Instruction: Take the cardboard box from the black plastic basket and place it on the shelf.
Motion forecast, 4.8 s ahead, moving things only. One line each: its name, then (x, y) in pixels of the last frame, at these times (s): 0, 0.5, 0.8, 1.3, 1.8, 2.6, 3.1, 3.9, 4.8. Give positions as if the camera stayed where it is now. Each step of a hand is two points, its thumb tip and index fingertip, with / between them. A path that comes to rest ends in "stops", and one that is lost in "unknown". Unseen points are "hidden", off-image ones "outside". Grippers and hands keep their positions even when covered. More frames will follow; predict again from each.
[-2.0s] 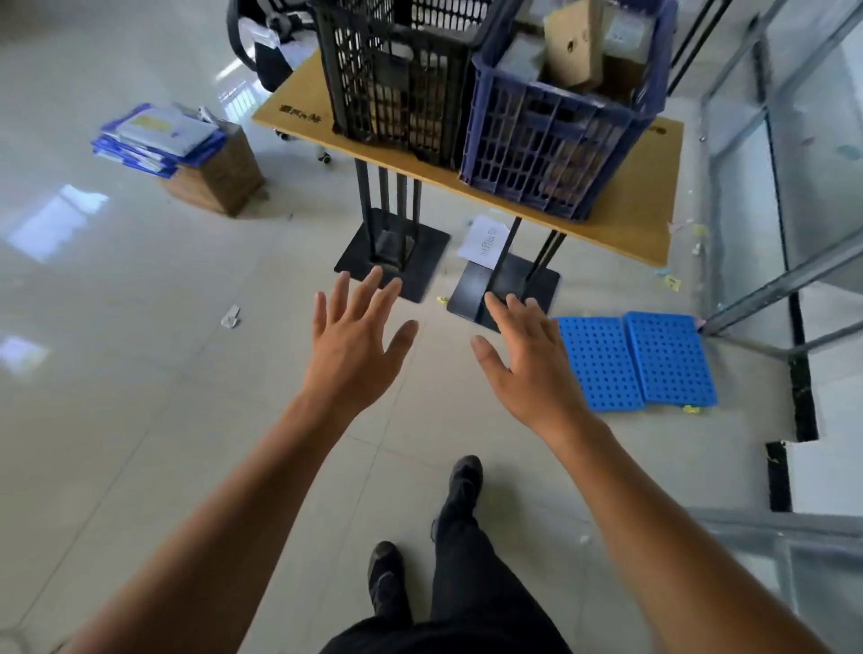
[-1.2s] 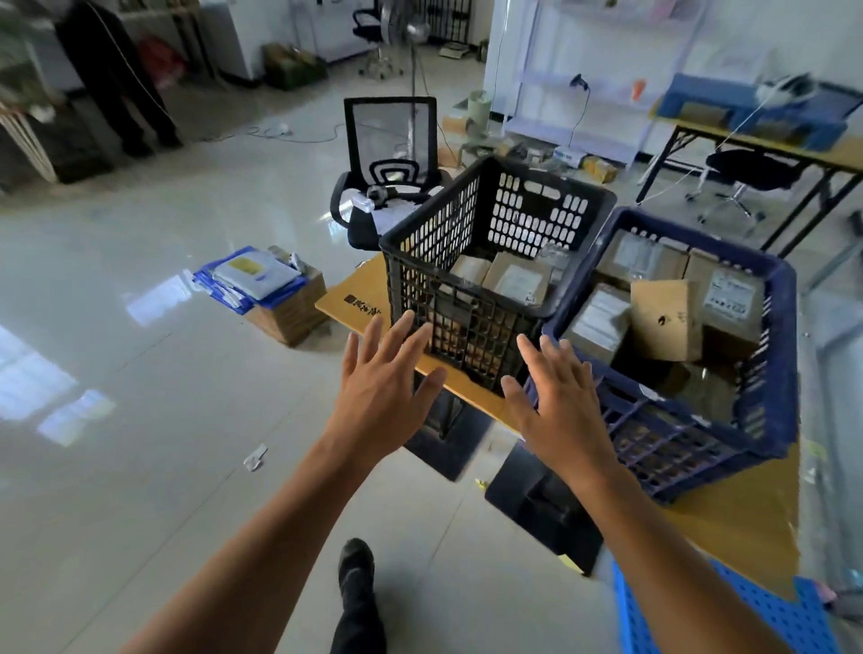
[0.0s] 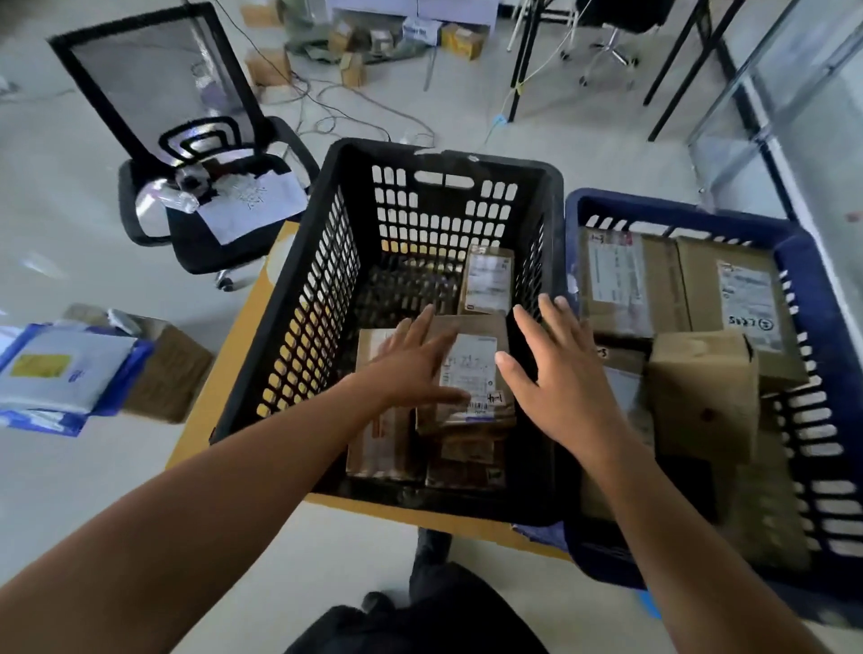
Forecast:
flat cardboard box marked 1-4: (465, 375) (465, 375) (443, 349) (439, 300) (539, 404) outside outside outside hidden
left hand: (469, 402)/(455, 323) (443, 377)/(415, 284) (439, 376)/(413, 291) (438, 300)/(391, 203) (501, 388)/(480, 302) outside/(573, 582) outside outside unknown
right hand: (501, 350)/(519, 300) (459, 349)/(512, 322) (448, 356)/(479, 360) (426, 366)/(498, 304) (573, 481)/(636, 404) outside outside unknown

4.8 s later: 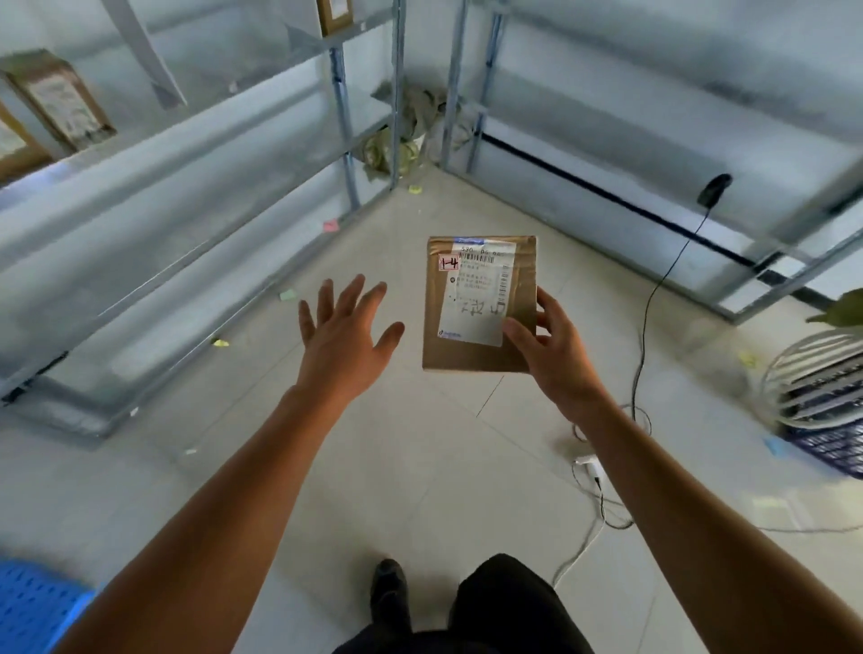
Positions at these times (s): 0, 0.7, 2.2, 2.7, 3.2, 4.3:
flat cardboard box marked 1-4: (479, 303) (570, 32) outside outside outside outside
left hand: (397, 324)/(378, 283) (503, 41)/(485, 8) outside outside outside outside
right hand: (507, 320)/(525, 285) (592, 42)/(607, 17) outside outside outside outside

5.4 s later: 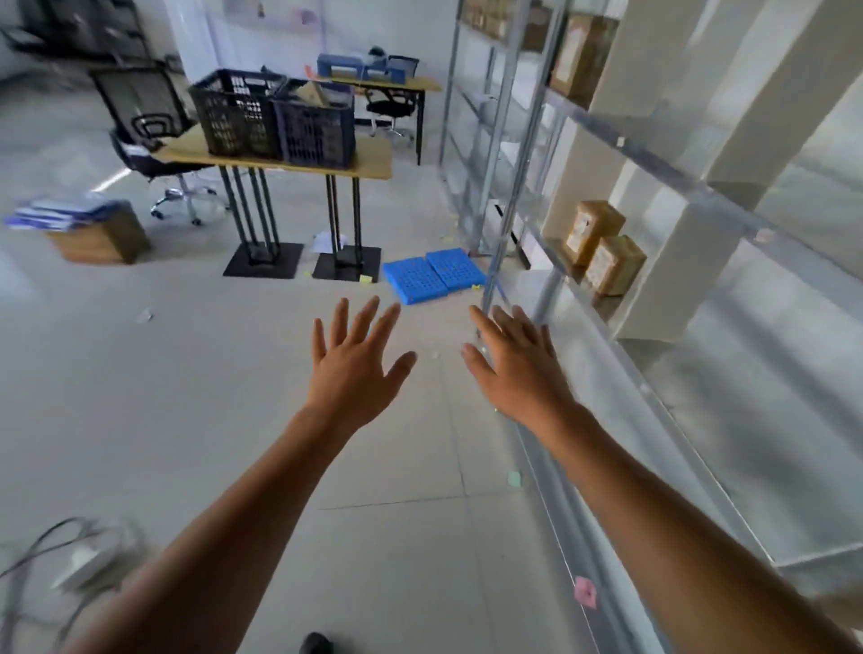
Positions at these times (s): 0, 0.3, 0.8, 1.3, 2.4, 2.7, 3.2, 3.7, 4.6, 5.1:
left hand: (412, 351)/(393, 301) (265, 343)/(243, 307) (218, 294)/(198, 273) (207, 213)/(188, 201) (185, 131)/(177, 125) (195, 100)/(189, 99) (203, 72)/(199, 68) (230, 80)/(227, 76) (281, 111)/(274, 117) (271, 97)/(263, 99)
right hand: (467, 345)/(475, 304) (334, 348)/(345, 316) (265, 290)/(274, 271) (245, 211)/(249, 200) (213, 140)/(222, 136) (226, 110)/(234, 106) (227, 83)/(237, 81) (244, 78)/(255, 79) (271, 81)/(279, 79) (269, 75)/(279, 78)

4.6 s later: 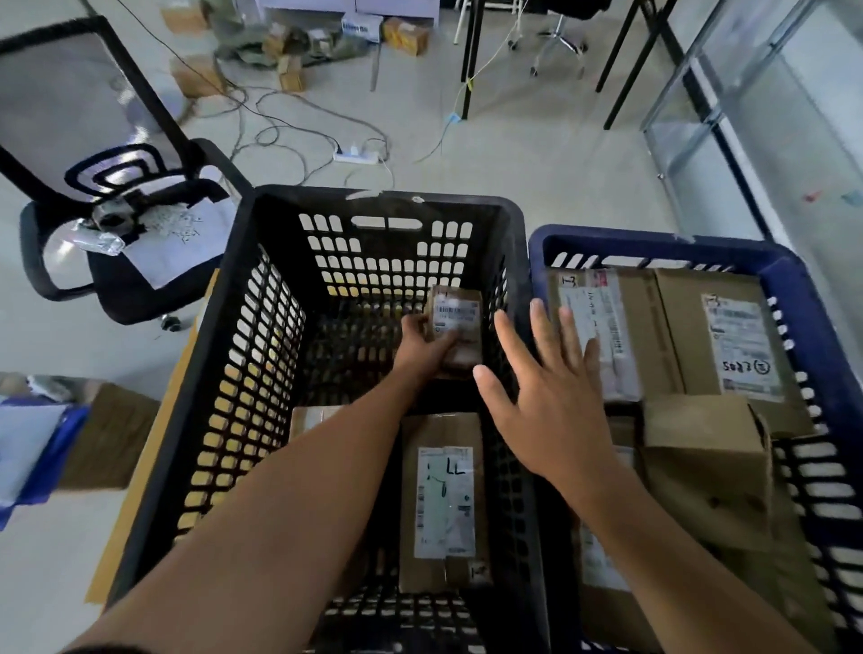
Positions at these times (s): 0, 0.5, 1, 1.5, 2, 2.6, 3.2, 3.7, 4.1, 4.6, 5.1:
small cardboard box marked 1-1: (456, 325) (446, 337) (374, 544) outside hidden hidden hidden hidden hidden hidden hidden
left hand: (461, 328)/(429, 319) (448, 336)/(403, 298) (351, 584)/(347, 452) outside unknown
right hand: (486, 367)/(504, 307) (485, 365)/(509, 310) (380, 638)/(409, 588) unknown

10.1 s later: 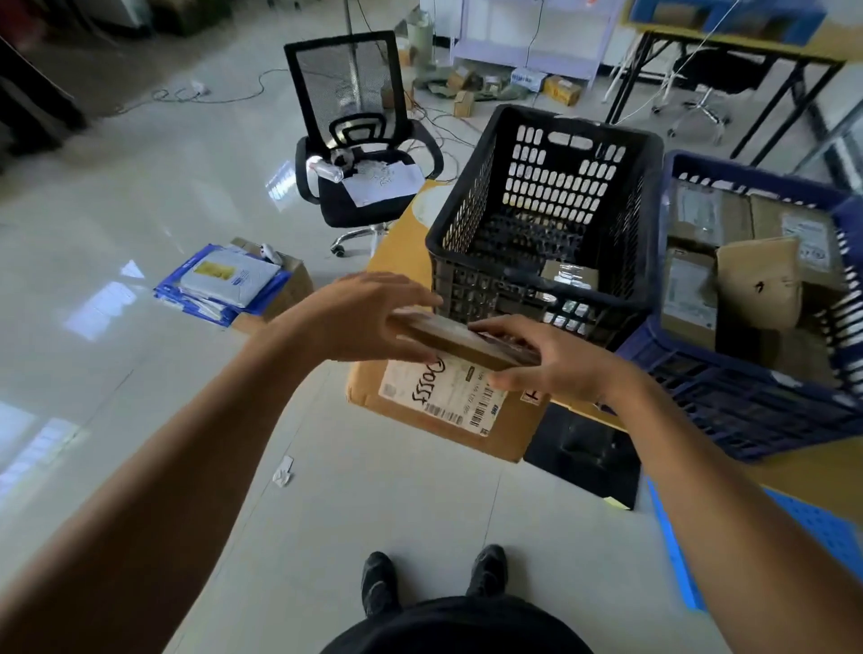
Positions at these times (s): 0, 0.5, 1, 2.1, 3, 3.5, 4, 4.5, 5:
long cardboard box marked 0555: (448, 387) (413, 391) (524, 537) hidden hidden hidden hidden hidden hidden
left hand: (430, 351)/(446, 294) (394, 390)/(394, 339) (505, 531)/(504, 469) unknown
right hand: (486, 379)/(469, 327) (455, 380)/(494, 322) (539, 549)/(590, 522) unknown

